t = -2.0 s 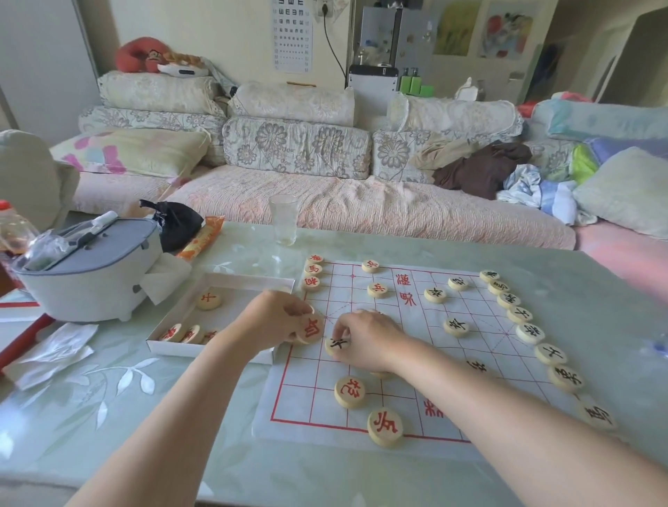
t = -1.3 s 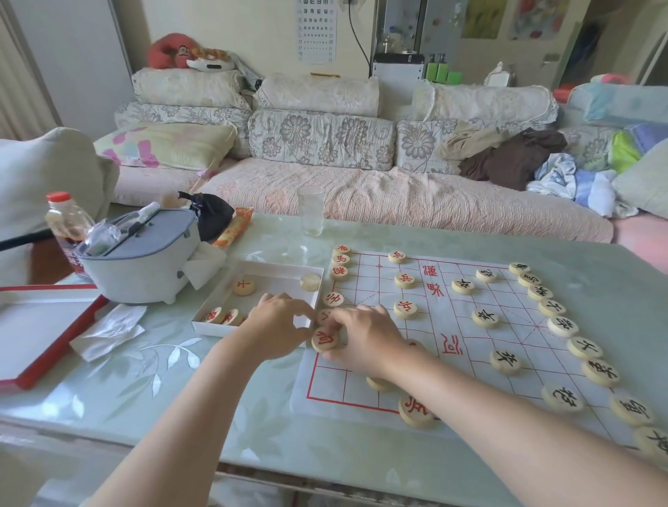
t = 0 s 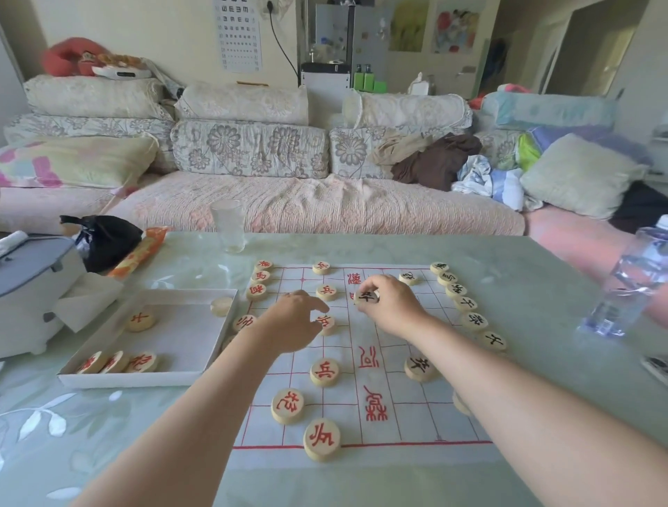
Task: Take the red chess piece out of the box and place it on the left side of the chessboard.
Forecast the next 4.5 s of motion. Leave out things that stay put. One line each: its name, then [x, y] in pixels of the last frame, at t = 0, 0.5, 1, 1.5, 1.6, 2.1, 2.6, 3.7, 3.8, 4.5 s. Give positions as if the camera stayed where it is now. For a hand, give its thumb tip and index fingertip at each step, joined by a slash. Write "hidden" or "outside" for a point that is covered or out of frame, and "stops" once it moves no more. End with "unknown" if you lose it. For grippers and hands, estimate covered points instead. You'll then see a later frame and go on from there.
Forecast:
black soldier (卒) chess piece: [367, 297] [385, 269] stops
red cannon (炮) chess piece: [142, 364] [142, 364] [142, 364] [142, 364] [142, 364] hidden hidden [301, 278] stops
red horse (馬) chess piece: [114, 364] [114, 364] [114, 364] [114, 364] [114, 364] hidden hidden [217, 312] [219, 305] [225, 300]
left hand: [321, 318]/[329, 305] [332, 298]/[334, 285] [332, 299]/[332, 284] [312, 301]/[309, 281] [294, 305]/[291, 284] [121, 345]/[145, 321] [107, 356]/[128, 349] [203, 303]/[212, 299] [205, 297]/[214, 292] [215, 291]/[214, 292]
right hand: [358, 303]/[359, 296] [378, 271]/[383, 264] [381, 267]/[382, 265] [325, 276]/[321, 277] [296, 287]/[292, 288] [151, 353]/[146, 343] [150, 363]/[136, 364] [293, 278]/[302, 276] [291, 274]/[300, 272] [237, 294]/[230, 286]

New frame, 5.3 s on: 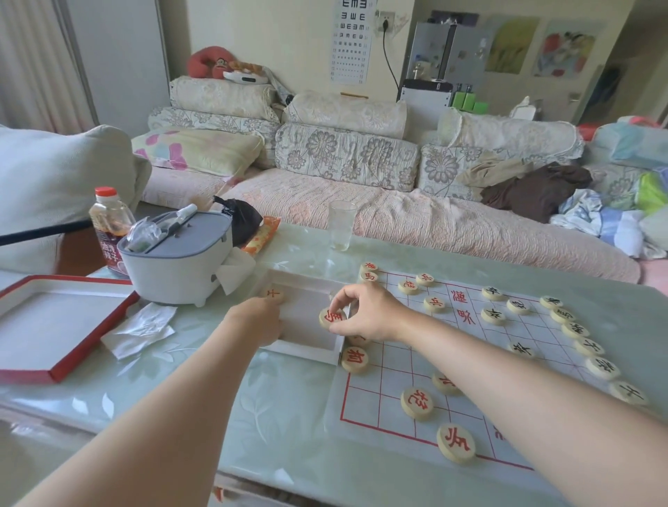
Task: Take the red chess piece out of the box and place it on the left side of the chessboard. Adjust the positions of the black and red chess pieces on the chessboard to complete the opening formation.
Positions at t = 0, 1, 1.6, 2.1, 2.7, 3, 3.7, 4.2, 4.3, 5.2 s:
red horse (馬) chess piece: [332, 318] [349, 383] stops
red chariot (車) chess piece: hidden [348, 338] [346, 402] [343, 415] stops
red advisor (士) chess piece: [273, 294] [273, 294] [273, 294] [273, 294] hidden hidden [292, 318] [301, 311] [311, 308] hidden
black soldier (卒) chess piece: [339, 298] [339, 298] [339, 298] [339, 298] hidden hidden [323, 316] [322, 312] [335, 311] [416, 306]
left hand: [273, 323]/[272, 318] [346, 334]/[346, 329] [315, 357]/[324, 349] [299, 339]/[312, 338] [267, 308]/[279, 297] [275, 305]/[286, 293] [283, 324]/[290, 303] [306, 314]/[299, 302] [316, 310]/[310, 298] [376, 297]/[369, 293]
right hand: [330, 328]/[334, 314] [351, 363]/[363, 357] [344, 428]/[349, 395] [340, 394]/[340, 394] [338, 309]/[334, 302] [328, 306]/[328, 298] [330, 316]/[320, 309] [321, 316]/[312, 302] [330, 311]/[326, 298] [411, 310]/[411, 292]

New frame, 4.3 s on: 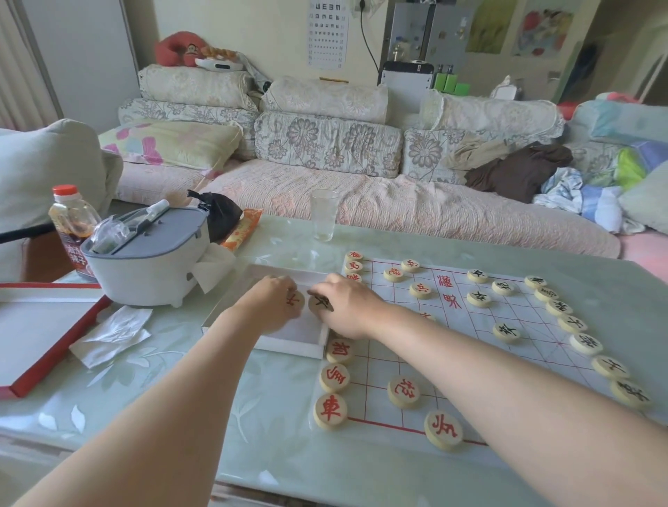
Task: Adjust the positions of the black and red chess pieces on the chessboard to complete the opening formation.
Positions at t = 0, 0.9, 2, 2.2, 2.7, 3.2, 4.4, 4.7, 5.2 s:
red advisor (士) chess piece: [294, 301] hidden [353, 292] stops
black soldier (卒) chess piece: [319, 303] [405, 292] [563, 433] [574, 450] stops
left hand: [299, 303]/[292, 291] [361, 287]/[354, 283] [455, 374]/[457, 357] [456, 375]/[458, 354] [433, 365]/[430, 335] [402, 364]/[413, 353] [411, 402]/[407, 366] [414, 406]/[410, 363] [438, 438]/[439, 409]
right hand: [313, 304]/[308, 290] [397, 298]/[396, 279] [574, 455]/[541, 418] [588, 475]/[551, 434] [497, 379]/[473, 366] [449, 376]/[413, 350] [428, 374]/[426, 352] [429, 367]/[428, 339] [446, 446]/[440, 414]

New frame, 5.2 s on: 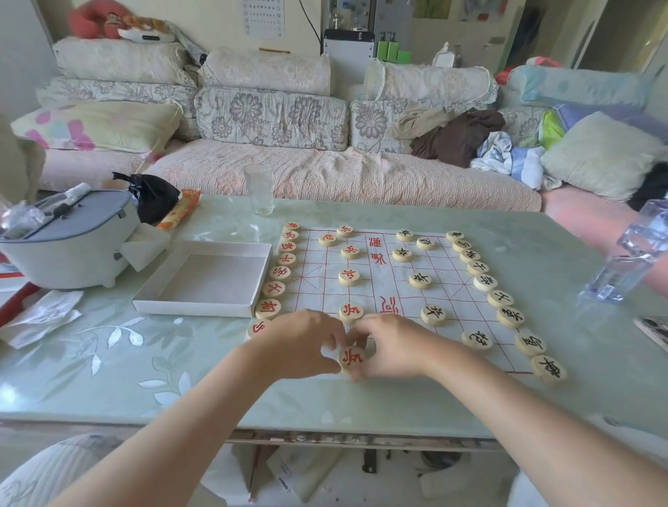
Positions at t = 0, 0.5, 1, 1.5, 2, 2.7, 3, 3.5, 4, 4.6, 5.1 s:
white shallow cardboard box: [208, 278] [208, 278] [208, 278] [207, 277] [183, 271] stops
left hand: [341, 365]/[344, 343] [350, 370]/[354, 348] [252, 331]/[265, 328] [227, 331]/[246, 295] [198, 323]/[207, 299] [242, 368]/[246, 350] [238, 332]/[245, 322] [243, 340]/[253, 327] [253, 300]/[266, 295] [254, 281]/[266, 265] [255, 275]/[267, 261]
right hand: [345, 369]/[347, 348] [351, 378]/[349, 346] [305, 348]/[292, 337] [250, 370]/[245, 343] [251, 369]/[252, 340] [238, 368]/[248, 339] [275, 328]/[271, 316] [264, 332]/[256, 322] [274, 311]/[268, 303] [279, 288]/[279, 279] [285, 288]/[280, 277]

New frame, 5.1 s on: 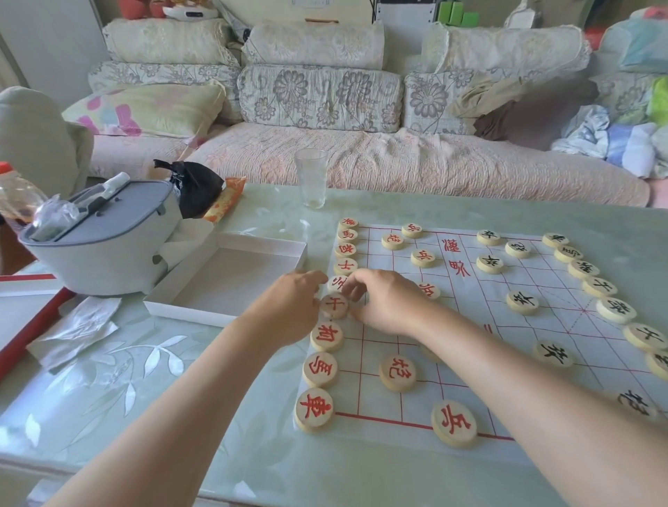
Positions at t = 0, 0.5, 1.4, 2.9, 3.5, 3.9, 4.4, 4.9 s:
left hand: [314, 291]/[327, 272] [315, 305]/[332, 287] [310, 290]/[327, 272] [327, 258]/[341, 256] [314, 260]/[335, 253] [315, 262]/[337, 252] [317, 248]/[332, 234] [325, 244]/[347, 239]
right hand: [350, 309]/[343, 293] [332, 316]/[335, 300] [353, 288]/[348, 279] [350, 264]/[344, 253] [346, 269]/[341, 255] [340, 270]/[339, 261] [354, 259]/[351, 249] [347, 249]/[346, 243]

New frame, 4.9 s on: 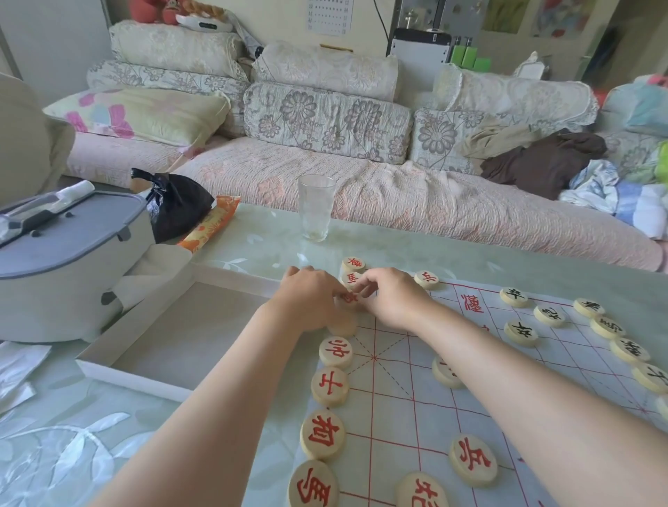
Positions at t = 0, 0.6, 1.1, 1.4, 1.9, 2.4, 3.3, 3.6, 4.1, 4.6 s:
left hand: [327, 291]/[354, 287] [340, 293]/[349, 283] [325, 276]/[344, 264] [331, 276]/[354, 265] [330, 277]/[350, 272] [331, 265]/[344, 251] [325, 262]/[349, 252] [350, 250]/[366, 239] [400, 296]/[404, 277] [415, 294]/[411, 275]
right hand: [353, 299]/[352, 291] [348, 302]/[349, 287] [376, 281]/[357, 269] [351, 283]/[357, 269] [360, 282]/[356, 267] [369, 267]/[365, 253] [348, 265]/[346, 248] [398, 261]/[387, 246] [405, 290]/[399, 260] [417, 279]/[427, 269]

